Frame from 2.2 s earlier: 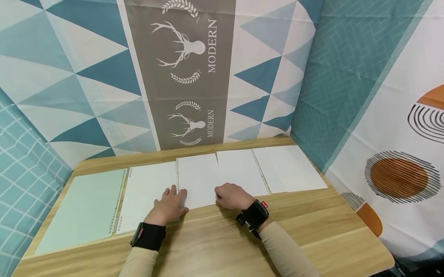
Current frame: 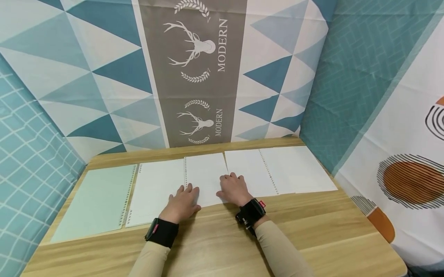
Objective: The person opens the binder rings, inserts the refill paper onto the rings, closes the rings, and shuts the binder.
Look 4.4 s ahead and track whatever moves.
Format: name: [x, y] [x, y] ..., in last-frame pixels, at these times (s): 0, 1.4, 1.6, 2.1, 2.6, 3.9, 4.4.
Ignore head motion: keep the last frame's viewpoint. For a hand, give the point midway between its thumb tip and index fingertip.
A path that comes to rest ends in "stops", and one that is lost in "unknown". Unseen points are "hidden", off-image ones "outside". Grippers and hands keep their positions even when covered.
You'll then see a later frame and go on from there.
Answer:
right hand: [215, 190] [224, 168] [223, 169] [221, 167] [217, 166] [222, 176] [224, 178]

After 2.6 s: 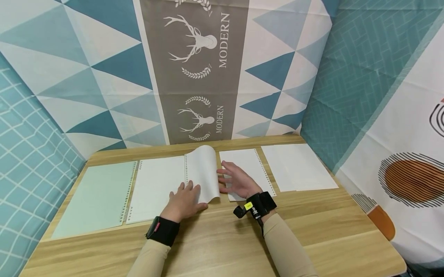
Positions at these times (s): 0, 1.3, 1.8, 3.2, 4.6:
white hole-punched refill sheet: [203, 173] [208, 174] [210, 174] [213, 165] [205, 170]
left hand: [199, 198] [196, 196] [197, 197] [178, 167] [166, 162]
right hand: [218, 164] [223, 174] [225, 176] [228, 166] [218, 167]

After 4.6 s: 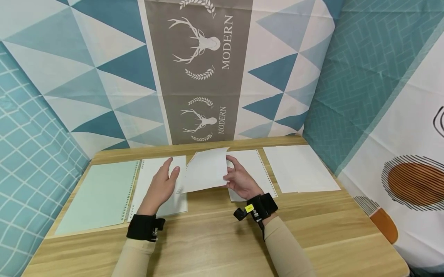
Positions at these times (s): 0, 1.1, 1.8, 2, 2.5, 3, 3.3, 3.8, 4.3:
white hole-punched refill sheet: [207, 170] [209, 163] [200, 165] [198, 165] [190, 167] [184, 168] [180, 170] [172, 173] [166, 174]
left hand: [169, 162] [165, 165] [161, 165] [160, 165] [155, 164] unknown
right hand: [220, 167] [224, 169] [216, 170] [214, 170] [207, 170] [201, 170] [197, 171] [189, 172] [183, 173]

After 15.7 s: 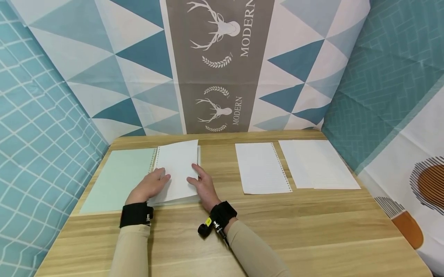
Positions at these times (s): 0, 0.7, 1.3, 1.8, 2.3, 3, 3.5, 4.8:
left hand: [161, 173] [158, 166] [155, 162] [153, 162] [151, 162] stops

